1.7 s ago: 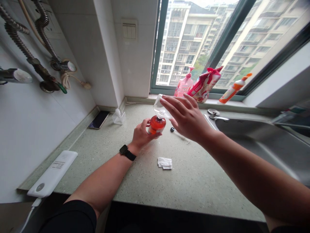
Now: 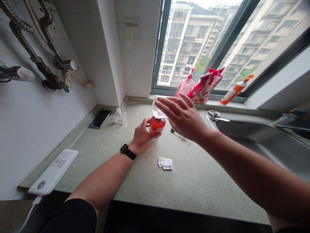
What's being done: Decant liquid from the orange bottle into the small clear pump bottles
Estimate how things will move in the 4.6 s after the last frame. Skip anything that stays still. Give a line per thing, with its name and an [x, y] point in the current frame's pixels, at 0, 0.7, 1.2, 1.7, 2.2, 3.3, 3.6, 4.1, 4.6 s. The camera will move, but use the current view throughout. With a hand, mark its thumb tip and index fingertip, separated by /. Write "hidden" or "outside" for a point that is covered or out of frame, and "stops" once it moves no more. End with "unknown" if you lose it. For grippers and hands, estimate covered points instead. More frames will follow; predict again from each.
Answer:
small clear square bottle: [159, 107] [172, 112] [178, 119] [193, 120] [190, 125] [170, 136] [167, 137] [165, 135] [163, 135]
white pump head with tube: [183, 137] [183, 137] [183, 137] [183, 137] [183, 137] hidden hidden [184, 135] [187, 132]
left hand: [161, 134]/[152, 121] [163, 136]/[155, 123] [163, 137]/[156, 124] [159, 133]/[151, 120] [157, 131]/[148, 120] [168, 146]/[165, 127] [169, 146]/[163, 129] [168, 144]/[161, 127] [168, 146]/[163, 128]
right hand: [171, 116]/[154, 102] [176, 123]/[173, 107] [176, 128]/[181, 114] [195, 124]/[197, 119] [194, 125]/[194, 126] [174, 143]/[172, 134] [180, 139]/[177, 129] [182, 138]/[184, 136] [186, 135]/[185, 132]

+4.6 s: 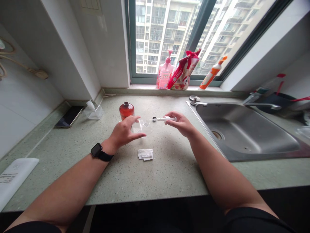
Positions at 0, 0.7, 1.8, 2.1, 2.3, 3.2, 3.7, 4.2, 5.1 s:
small clear square bottle: [141, 126] [145, 132] [148, 127] [147, 126] [148, 127] [149, 130] [148, 130] [127, 123] [95, 112]
white pump head with tube: [164, 119] [154, 124] [153, 125] [151, 125] [152, 127] [154, 129] [153, 129] [127, 119] [90, 106]
folded white tissue: [145, 154] [145, 154] [145, 154] [145, 154] [145, 154] [145, 154] [145, 154] [145, 154] [151, 129]
left hand: [146, 136]/[141, 118] [150, 141]/[146, 123] [149, 136]/[144, 119] [147, 136]/[145, 117] [147, 136]/[145, 117] [149, 141]/[147, 121] [151, 144]/[148, 123] unknown
right hand: [164, 122]/[164, 119] [151, 131]/[148, 125] [155, 128]/[150, 119] [159, 127]/[154, 124] [157, 131]/[149, 121] [151, 135]/[150, 127] [150, 134]/[149, 129] [148, 137]/[147, 138] [153, 128]/[152, 128]

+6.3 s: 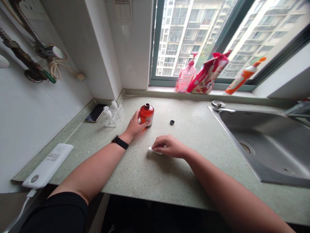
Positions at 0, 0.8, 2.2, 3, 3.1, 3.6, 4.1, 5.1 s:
orange bottle: [147, 115] [151, 119] [158, 126] [159, 127] [159, 126] [159, 127] [159, 127] [132, 110]
black bottle cap: [172, 122] [172, 122] [161, 116] [160, 117] [161, 116] [161, 117] [160, 117] [131, 100]
folded white tissue: [155, 150] [161, 150] stops
left hand: [150, 122]/[144, 110] [155, 126]/[150, 114] [160, 134]/[158, 119] [161, 135]/[156, 117] [161, 136]/[155, 115] [159, 132]/[156, 116] [158, 132]/[156, 116] [137, 113]/[127, 102]
right hand: [154, 150]/[152, 152] [171, 124]/[168, 120] [162, 117]/[160, 115] [173, 105]/[170, 107] [169, 109]/[165, 108] [160, 119]/[159, 114] [162, 117]/[156, 114] [160, 123]/[159, 124]

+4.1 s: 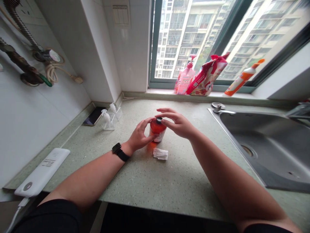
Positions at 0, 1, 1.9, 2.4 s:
orange bottle: [158, 130] [130, 113] [125, 112] [123, 111]
black bottle cap: [159, 120] [129, 103] [124, 103] [122, 103]
folded white tissue: [160, 154] [160, 154] [161, 134] [148, 122]
left hand: [157, 135]/[155, 119] [136, 116]/[125, 105] [130, 113]/[120, 103] [139, 122]/[139, 110]
right hand: [161, 121]/[155, 117] [159, 126]/[158, 127] [161, 133]/[161, 132] [151, 121]/[149, 123]

